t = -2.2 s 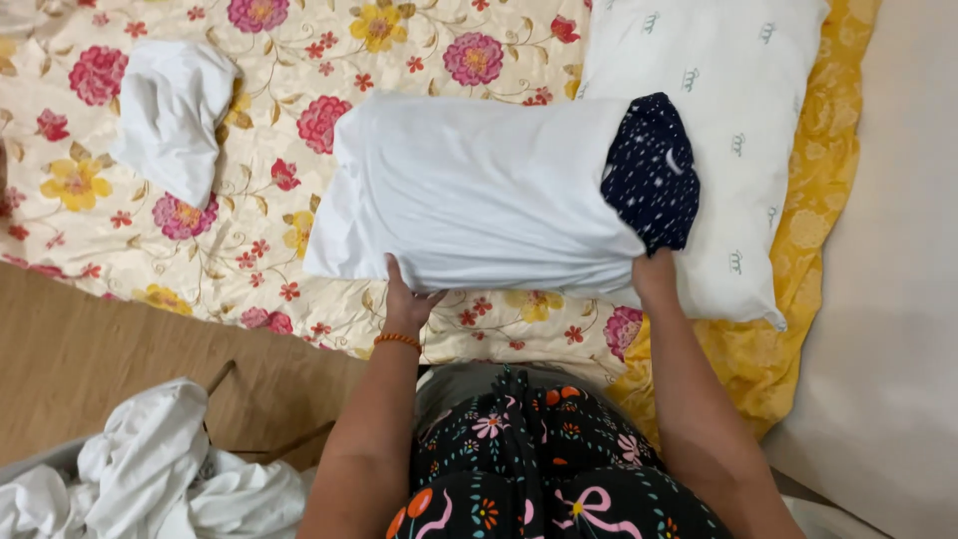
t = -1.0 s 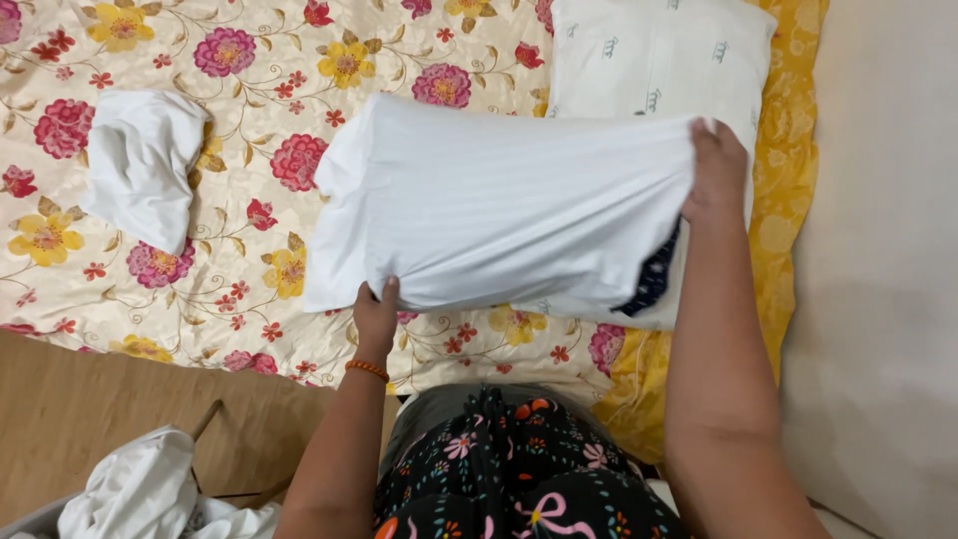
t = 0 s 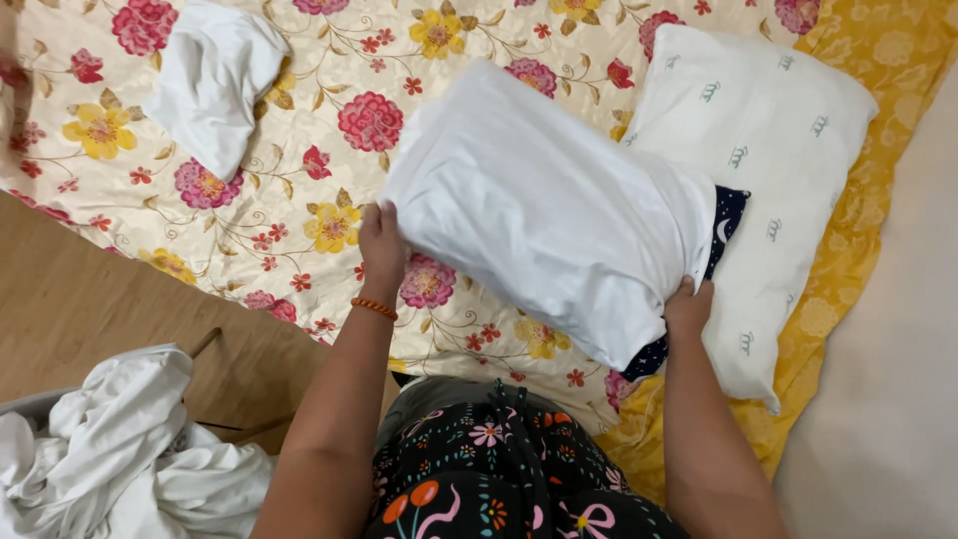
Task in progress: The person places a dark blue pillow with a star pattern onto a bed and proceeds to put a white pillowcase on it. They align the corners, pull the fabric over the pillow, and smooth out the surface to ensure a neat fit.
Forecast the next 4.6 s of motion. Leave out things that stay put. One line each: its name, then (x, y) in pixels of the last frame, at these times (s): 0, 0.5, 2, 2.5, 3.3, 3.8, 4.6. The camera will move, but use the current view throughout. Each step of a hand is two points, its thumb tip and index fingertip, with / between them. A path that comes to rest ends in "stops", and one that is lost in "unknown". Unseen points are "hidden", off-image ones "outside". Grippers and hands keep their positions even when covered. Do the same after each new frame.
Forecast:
white pillowcase: (546, 214) (457, 233) (475, 197) (462, 200) (462, 201) (478, 195) (576, 253)
dark blue star-patterned pillow: (726, 222) (639, 239) (616, 243) (617, 245) (617, 244) (602, 320) (788, 275)
left hand: (388, 202)/(399, 214) (320, 260)/(315, 256) (376, 193)/(370, 201) (406, 213)/(378, 178) (423, 183)/(421, 187) (460, 158)/(464, 163) (556, 278)/(546, 279)
right hand: (688, 275)/(690, 280) (609, 287)/(613, 290) (579, 307)/(579, 310) (567, 309)/(570, 314) (564, 299)/(563, 302) (647, 245)/(628, 226) (681, 256)/(690, 220)

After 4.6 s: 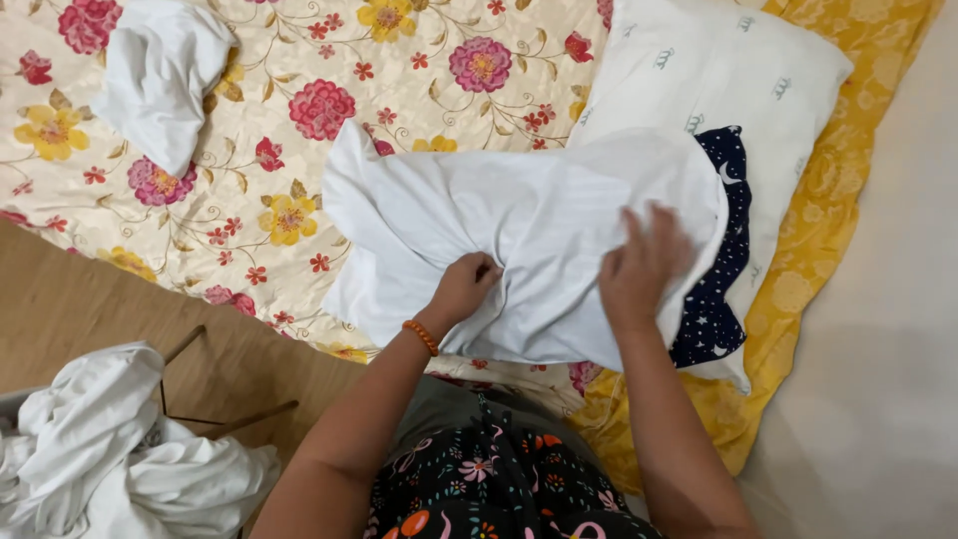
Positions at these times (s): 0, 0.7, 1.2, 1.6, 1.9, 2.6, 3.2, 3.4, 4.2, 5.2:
white pillowcase: (516, 247) (540, 264) (520, 262) (509, 258) (510, 260) (499, 244) (528, 251) (514, 252) (501, 239) (506, 239)
dark blue star-patterned pillow: (721, 269) (737, 280) (713, 293) (693, 289) (710, 290) (654, 278) (696, 274) (705, 283) (684, 279) (688, 270)
left hand: (499, 272)/(490, 273) (394, 266)/(380, 261) (384, 258)/(382, 263) (331, 188)/(335, 187) (403, 278)/(401, 279) (290, 246)/(293, 253) (356, 215)/(361, 209) (384, 232)/(385, 207) (419, 262)/(391, 226) (461, 308)/(455, 294)
right hand: (618, 251)/(625, 213) (487, 241)/(493, 230) (492, 252)/(500, 248) (549, 192)/(552, 194) (534, 223)/(540, 224) (407, 175)/(413, 175) (516, 180)/(521, 184) (530, 177)/(538, 169) (486, 279)/(495, 257) (553, 277)/(561, 276)

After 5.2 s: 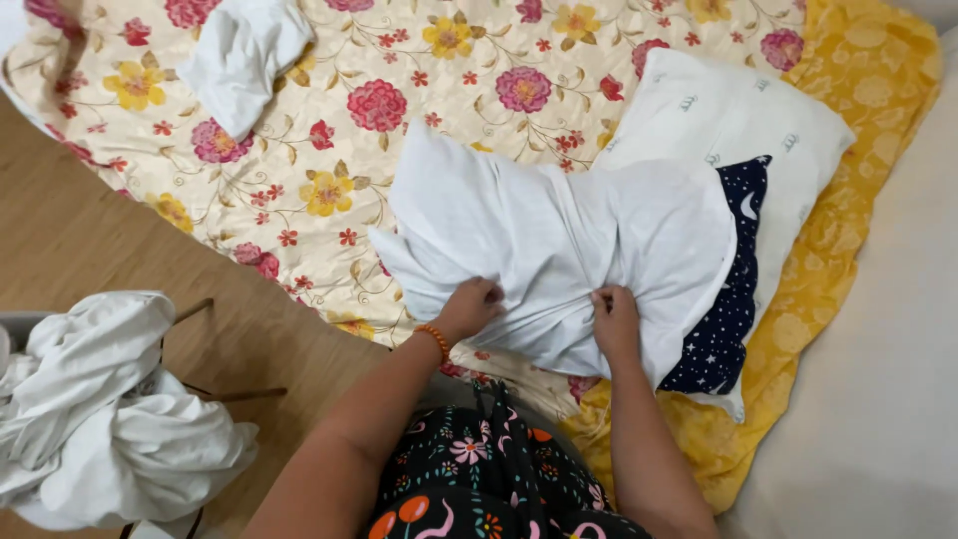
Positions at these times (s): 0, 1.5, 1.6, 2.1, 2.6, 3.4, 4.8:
white pillowcase: (554, 252) (506, 227) (484, 214) (496, 243) (541, 229) (543, 240) (526, 235)
dark blue star-patterned pillow: (729, 299) (647, 351) (639, 350) (563, 390) (682, 369) (640, 401) (672, 373)
left hand: (501, 311)/(497, 297) (376, 196)/(369, 181) (361, 143)/(349, 121) (474, 159)/(467, 131) (512, 287)/(526, 246) (504, 278)/(523, 239) (501, 168)/(496, 168)
right hand: (594, 294)/(601, 295) (563, 291)/(563, 249) (579, 277)/(586, 235) (607, 256)/(636, 230) (593, 304)/(607, 280) (655, 302)/(648, 296) (604, 269)/(604, 272)

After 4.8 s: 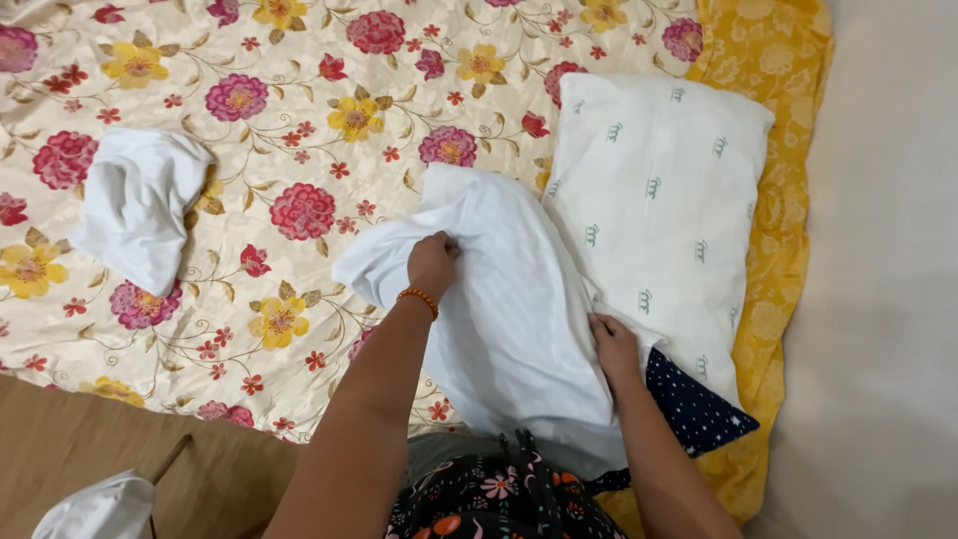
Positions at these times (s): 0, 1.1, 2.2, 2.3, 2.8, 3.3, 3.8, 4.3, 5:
white pillowcase: (501, 307) (497, 340) (529, 368) (536, 364) (522, 356) (522, 355) (517, 361) (519, 352) (515, 360)
dark blue star-patterned pillow: (695, 410) (681, 433) (732, 438) (740, 427) (735, 418) (731, 418) (728, 420) (734, 411) (724, 431)
left hand: (454, 250)/(449, 249) (463, 348)/(471, 329) (478, 332)/(455, 345) (484, 341)/(460, 355) (451, 337)/(451, 337) (469, 337)/(451, 343) (457, 362)/(441, 365) (483, 365)/(467, 363) (411, 315)/(394, 306)
right hand: (591, 317)/(590, 316) (575, 302)/(584, 288) (543, 334)/(548, 328) (550, 292)/(550, 285) (515, 276)/(517, 274) (532, 277)/(527, 285) (513, 275)/(517, 269) (569, 286)/(575, 285) (524, 295)/(522, 290)

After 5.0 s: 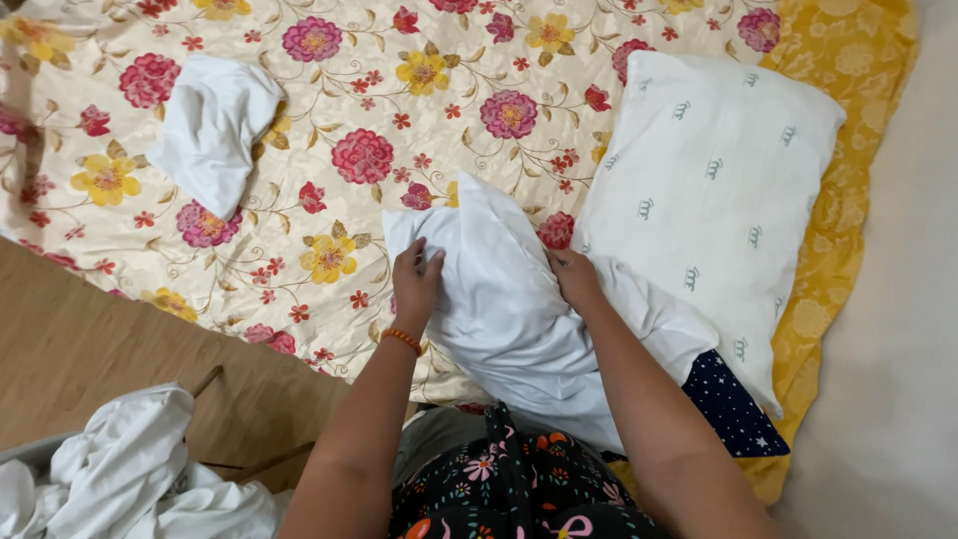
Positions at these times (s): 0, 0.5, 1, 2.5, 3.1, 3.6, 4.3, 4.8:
white pillowcase: (531, 314) (547, 309) (542, 297) (567, 299) (571, 301) (544, 295) (574, 240) (556, 240)
dark blue star-patterned pillow: (730, 407) (738, 418) (720, 403) (748, 398) (751, 397) (711, 412) (766, 273) (735, 282)
left hand: (438, 253)/(424, 243) (429, 216)/(435, 225) (508, 296)/(499, 259) (552, 300)/(555, 292) (553, 315)/(542, 282) (485, 285)/(495, 268) (472, 217)/(466, 188) (461, 305)/(454, 294)
right hand: (549, 255)/(548, 251) (620, 240)/(618, 255) (595, 259)/(598, 246) (621, 267)/(623, 259) (609, 270)/(612, 274) (550, 335)/(594, 274) (629, 218)/(648, 176) (565, 318)/(569, 305)

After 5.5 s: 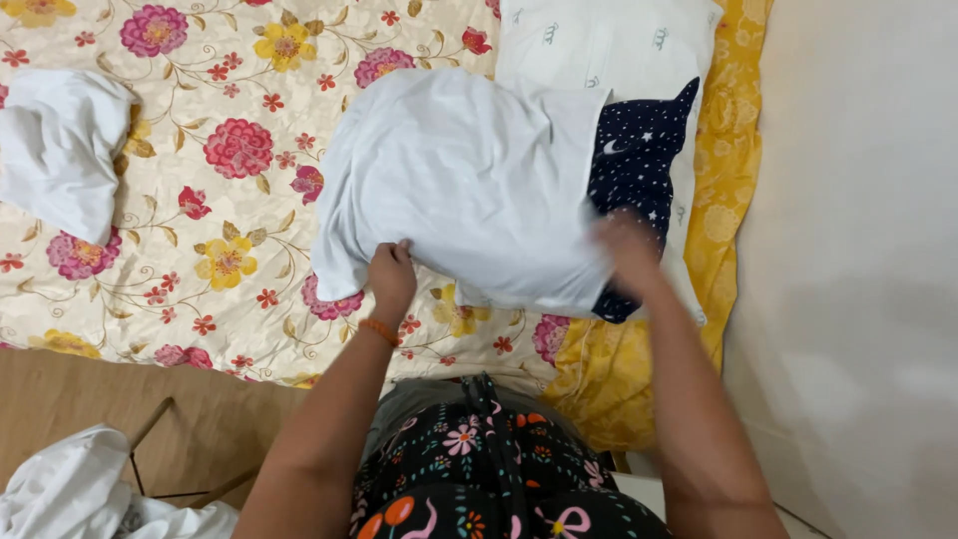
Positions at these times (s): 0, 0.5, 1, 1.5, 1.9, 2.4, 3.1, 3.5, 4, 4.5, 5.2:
white pillowcase: (467, 192) (497, 186) (534, 181) (499, 188) (478, 190) (473, 239) (484, 232) (477, 234) (502, 232) (500, 232) (482, 222)
dark blue star-patterned pillow: (636, 172) (671, 164) (681, 271) (668, 120) (654, 164) (878, 365) (679, 211) (667, 177) (650, 329) (665, 272) (634, 226)
left hand: (403, 240)/(404, 252) (489, 247)/(479, 254) (492, 284)/(479, 247) (424, 296)/(380, 248) (407, 297)/(355, 248) (221, 144)/(225, 123) (453, 279)/(419, 225) (475, 287)/(428, 218) (475, 303)/(442, 226) (471, 307)/(439, 233) (338, 223)/(333, 210)
right hand: (600, 235)/(606, 229) (583, 227)/(612, 197) (740, 194)/(727, 181) (557, 274)/(551, 214) (563, 222)/(545, 187) (715, 191)/(681, 143) (593, 254)/(604, 229) (630, 200)/(642, 202) (727, 192)/(721, 196) (609, 299)/(640, 284) (599, 239)/(609, 218)

